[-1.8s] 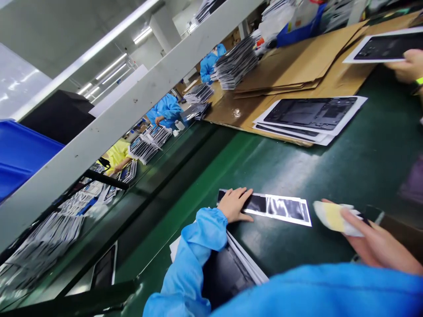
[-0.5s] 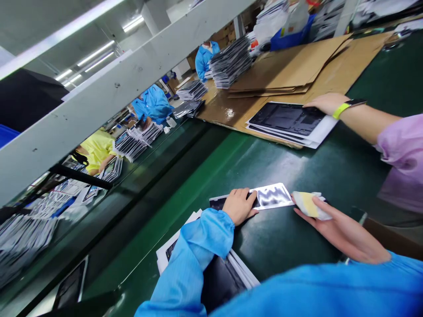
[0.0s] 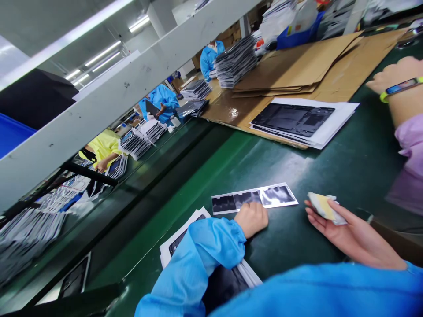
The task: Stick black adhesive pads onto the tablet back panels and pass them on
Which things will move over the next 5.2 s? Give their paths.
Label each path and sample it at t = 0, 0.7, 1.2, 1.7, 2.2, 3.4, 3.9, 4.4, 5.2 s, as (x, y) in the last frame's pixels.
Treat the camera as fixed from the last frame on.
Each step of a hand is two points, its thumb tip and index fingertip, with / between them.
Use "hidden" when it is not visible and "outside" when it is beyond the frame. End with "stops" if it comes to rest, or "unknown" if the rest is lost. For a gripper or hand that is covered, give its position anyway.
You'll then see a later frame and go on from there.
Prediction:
white and yellow wiping pad: (325, 208) (323, 211) (322, 212) (308, 215) (278, 207) (293, 219) hidden hidden (197, 227)
clear strip of black adhesive pads: (254, 199) (255, 198) (255, 198) (253, 198) (246, 199) (253, 203) (251, 186) stops
black adhesive pad: hidden hidden hidden hidden hidden (262, 209) (189, 231) (188, 239) (187, 240)
left hand: (260, 211)/(258, 207) (256, 211)/(254, 192) (254, 208)/(254, 194) (250, 195)/(254, 190) (254, 207)/(259, 200) (248, 202)/(249, 205) (177, 230)/(178, 234) (175, 242)/(177, 241) (180, 240)/(184, 237)
right hand: (328, 201)/(315, 196) (326, 203)/(313, 199) (327, 204)/(312, 199) (308, 205)/(293, 201) (278, 199)/(273, 194) (289, 212)/(277, 206) unknown

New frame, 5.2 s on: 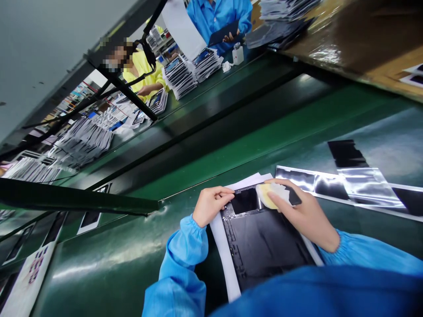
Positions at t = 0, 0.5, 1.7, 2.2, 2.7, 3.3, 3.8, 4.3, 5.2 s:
white and yellow wiping pad: (271, 195) (270, 194) (269, 195) (267, 196) (268, 197) (268, 197) (268, 197) (262, 196) (279, 201)
left hand: (233, 196)/(234, 194) (233, 196)/(235, 194) (234, 197)/(236, 193) (234, 199)/(236, 194) (232, 197)/(235, 193) (233, 198)/(235, 189) (231, 201)/(233, 193) (225, 217)/(238, 208) (227, 211)/(240, 203)
right hand: (272, 196)/(267, 184) (271, 195)/(267, 184) (268, 197)/(263, 187) (268, 198)/(263, 188) (268, 198)/(263, 188) (268, 198)/(262, 189) (267, 198)/(262, 189) (256, 199)/(252, 190) (278, 204)/(272, 193)

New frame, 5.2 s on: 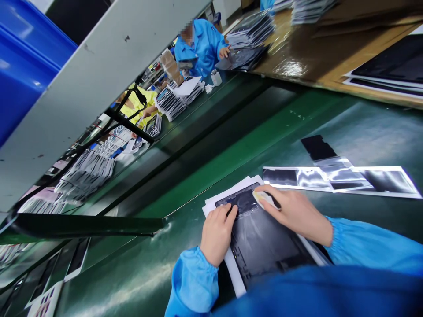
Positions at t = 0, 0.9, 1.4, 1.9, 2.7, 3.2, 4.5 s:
white and yellow wiping pad: (263, 198) (276, 199) (280, 205) (331, 194) (399, 224) (407, 228) (363, 241)
clear strip of black adhesive pads: (330, 163) (330, 163) (330, 163) (330, 163) (328, 169) (343, 182) (333, 180)
black tablet back panel on white sheet: (260, 240) (261, 235) (269, 222) (246, 152) (187, 170) stops
black adhesive pad: (244, 203) (246, 202) (250, 180) (233, 126) hidden hidden hidden
left hand: (225, 216)/(235, 207) (238, 188)/(238, 191) (226, 186)/(210, 167) (217, 163)/(218, 160) (327, 174)/(337, 158) (341, 193)/(324, 169) (278, 209)/(286, 190)
right hand: (262, 200)/(257, 192) (278, 190)/(269, 187) (287, 195)/(274, 187) (351, 188)/(350, 164) (414, 220)/(378, 209) (418, 224)/(377, 214) (345, 219)/(312, 218)

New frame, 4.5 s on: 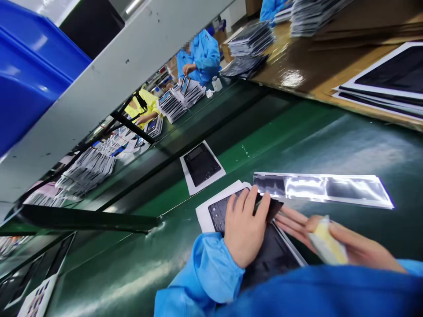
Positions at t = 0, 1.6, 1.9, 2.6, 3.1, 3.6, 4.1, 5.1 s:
white and yellow wiping pad: (328, 242) (246, 198) (246, 199) (245, 199) (245, 199) (244, 200) (243, 202) (239, 203)
black adhesive pad: (268, 207) (236, 208) stops
left hand: (261, 211)/(269, 194) (219, 205)/(223, 202) (220, 205)/(223, 202) (221, 205)/(224, 202) (221, 205)/(224, 202) (221, 206)/(224, 201) (222, 208)/(225, 203) (224, 227)/(228, 218)
right hand: (315, 222)/(289, 220) (246, 199)/(243, 190) (245, 200)/(242, 191) (244, 202)/(241, 193) (244, 202)/(240, 193) (243, 203)/(240, 194) (243, 204)/(240, 194) (236, 205)/(234, 198)

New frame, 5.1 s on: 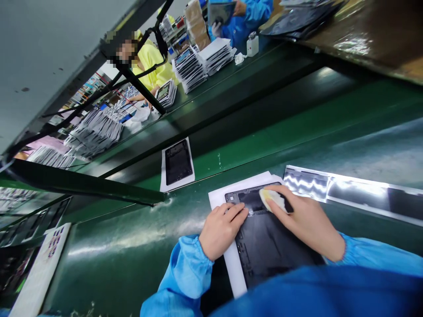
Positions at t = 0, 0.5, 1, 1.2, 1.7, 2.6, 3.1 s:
white and yellow wiping pad: (271, 199) (279, 192) (277, 202) (293, 200) (307, 198) (293, 234) (367, 186)
black tablet back panel on white sheet: (268, 239) (268, 239) (268, 239) (268, 239) (279, 243) (283, 244) (300, 186)
black adhesive pad: (252, 200) (252, 200) (252, 200) (252, 200) (261, 198) (255, 199) (292, 140)
left hand: (242, 220)/(248, 211) (243, 211)/(246, 199) (242, 209)/(247, 200) (243, 208)/(248, 199) (260, 195)/(259, 187) (249, 185)/(257, 175) (251, 175)/(253, 173)
right hand: (268, 201)/(263, 191) (276, 193)/(271, 184) (278, 202)/(273, 193) (291, 201)/(284, 190) (319, 192)/(302, 188) (300, 226)/(282, 217) (390, 179)/(360, 164)

